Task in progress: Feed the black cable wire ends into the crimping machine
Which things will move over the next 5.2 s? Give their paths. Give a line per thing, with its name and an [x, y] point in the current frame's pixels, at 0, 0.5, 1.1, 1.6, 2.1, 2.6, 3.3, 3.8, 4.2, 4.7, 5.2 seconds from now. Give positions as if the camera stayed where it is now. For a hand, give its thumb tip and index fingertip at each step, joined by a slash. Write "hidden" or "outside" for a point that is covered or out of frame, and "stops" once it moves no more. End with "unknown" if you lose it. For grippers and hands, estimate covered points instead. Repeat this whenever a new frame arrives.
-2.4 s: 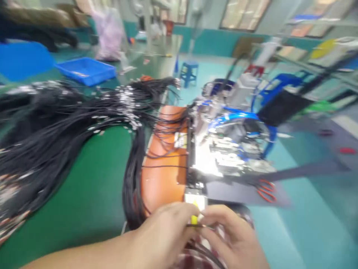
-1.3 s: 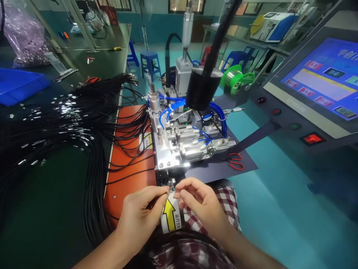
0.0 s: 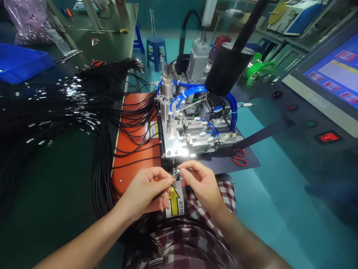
black cable with stripped wire ends: [169, 179] [171, 179] [172, 178] [172, 178] [172, 176] [174, 179] [177, 175] [175, 181] stops
left hand: [175, 178]/[171, 186] [178, 180]/[175, 181] [176, 178]/[177, 182] [177, 178]/[176, 184] [177, 177]/[176, 182] [180, 173]/[177, 177] [181, 174]/[179, 178] [178, 178]/[177, 183] stops
right hand: [180, 170]/[179, 171] [183, 173]/[182, 178] [184, 172]/[185, 174] [181, 175]/[184, 175] [178, 177]/[180, 179] [179, 182]/[181, 189] [185, 179]/[183, 183] [184, 176]/[184, 179] [182, 181]/[182, 182] [182, 184]/[182, 185] [179, 190]/[182, 186]

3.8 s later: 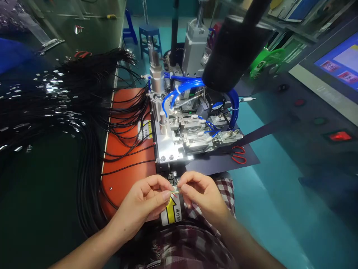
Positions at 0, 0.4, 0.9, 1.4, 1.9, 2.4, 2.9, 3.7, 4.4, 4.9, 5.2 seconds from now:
black cable with stripped wire ends: [170, 192] [171, 195] [172, 194] [171, 194] [172, 196] [173, 197] [170, 192] [169, 193] [170, 195] [172, 203] [174, 205]
left hand: [174, 189]/[172, 193] [173, 192]/[172, 195] [173, 194]/[172, 196] [174, 193]/[171, 195] [175, 195]/[171, 197] [177, 195]/[173, 199] [174, 191]/[169, 196] [174, 191]/[170, 196] [174, 193]/[171, 196] [178, 204]/[174, 203] [178, 208]/[175, 205]
right hand: [180, 186]/[180, 189] [177, 193]/[178, 193] [177, 197]/[178, 196] [174, 203]/[178, 197] [177, 200]/[180, 200] [177, 201]/[180, 200] [172, 194]/[177, 196] [172, 194]/[176, 195] [174, 195]/[177, 198] [179, 200]/[180, 202] [177, 201]/[180, 202]

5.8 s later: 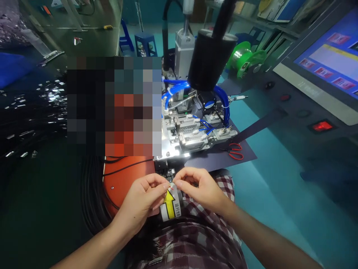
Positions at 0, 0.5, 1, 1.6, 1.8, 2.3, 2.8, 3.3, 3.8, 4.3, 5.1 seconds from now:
black cable with stripped wire ends: [168, 185] [168, 183] [168, 183] [172, 184] [170, 178] [170, 171] stops
left hand: [170, 181]/[168, 190] [171, 179]/[169, 186] [171, 180]/[168, 188] [174, 182]/[171, 185] [169, 181]/[171, 180] [162, 178]/[172, 172] [162, 179]/[172, 171] [162, 180]/[171, 173] [162, 179]/[171, 173] [162, 179]/[170, 174] [159, 179]/[169, 176]
right hand: [175, 182]/[175, 185] [170, 185]/[174, 187] [173, 183]/[173, 188] [175, 182]/[180, 188] [177, 175]/[180, 179] [176, 169]/[178, 173] [176, 168]/[178, 172] [177, 168]/[178, 173] [176, 168]/[178, 172] [178, 165]/[178, 170] [175, 167]/[177, 173]

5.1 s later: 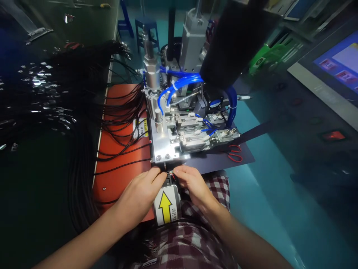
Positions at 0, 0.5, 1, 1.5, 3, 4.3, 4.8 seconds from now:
black cable with stripped wire ends: [167, 173] [167, 174] [166, 173] [165, 174] [124, 165] stops
left hand: [156, 182]/[166, 179] [156, 181]/[165, 179] [149, 192]/[166, 176] [153, 192]/[166, 177] [143, 210]/[135, 182] [81, 218]/[96, 220] [81, 195]/[99, 193]
right hand: [174, 169]/[176, 175] [176, 175]/[177, 181] [177, 165]/[177, 178] [174, 167]/[176, 175] [174, 168]/[175, 176] [202, 180]/[201, 191] [177, 214]/[175, 185]

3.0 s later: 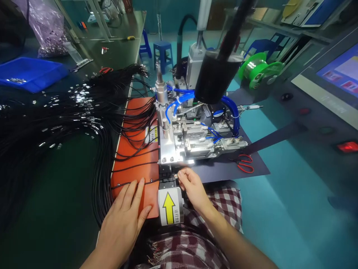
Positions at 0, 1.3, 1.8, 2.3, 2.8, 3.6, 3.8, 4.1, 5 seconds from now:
black cable with stripped wire ends: hidden hidden [145, 197] [170, 194] [176, 182] [174, 183] [175, 183] [177, 184] [178, 184]
left hand: [149, 205]/[144, 180] [102, 203]/[113, 207] [104, 182]/[117, 184] [169, 200]/[177, 198] [180, 184]/[185, 191] [179, 177]/[175, 186] [178, 178]/[177, 185] [181, 183]/[179, 187] [183, 184]/[180, 188]
right hand: [179, 170]/[180, 179] [205, 184]/[203, 195] [178, 210]/[178, 185] [180, 197]/[184, 189] [192, 178]/[188, 180] [179, 188]/[181, 196] [178, 187]/[179, 195] [186, 180]/[187, 188] [184, 181]/[187, 186]

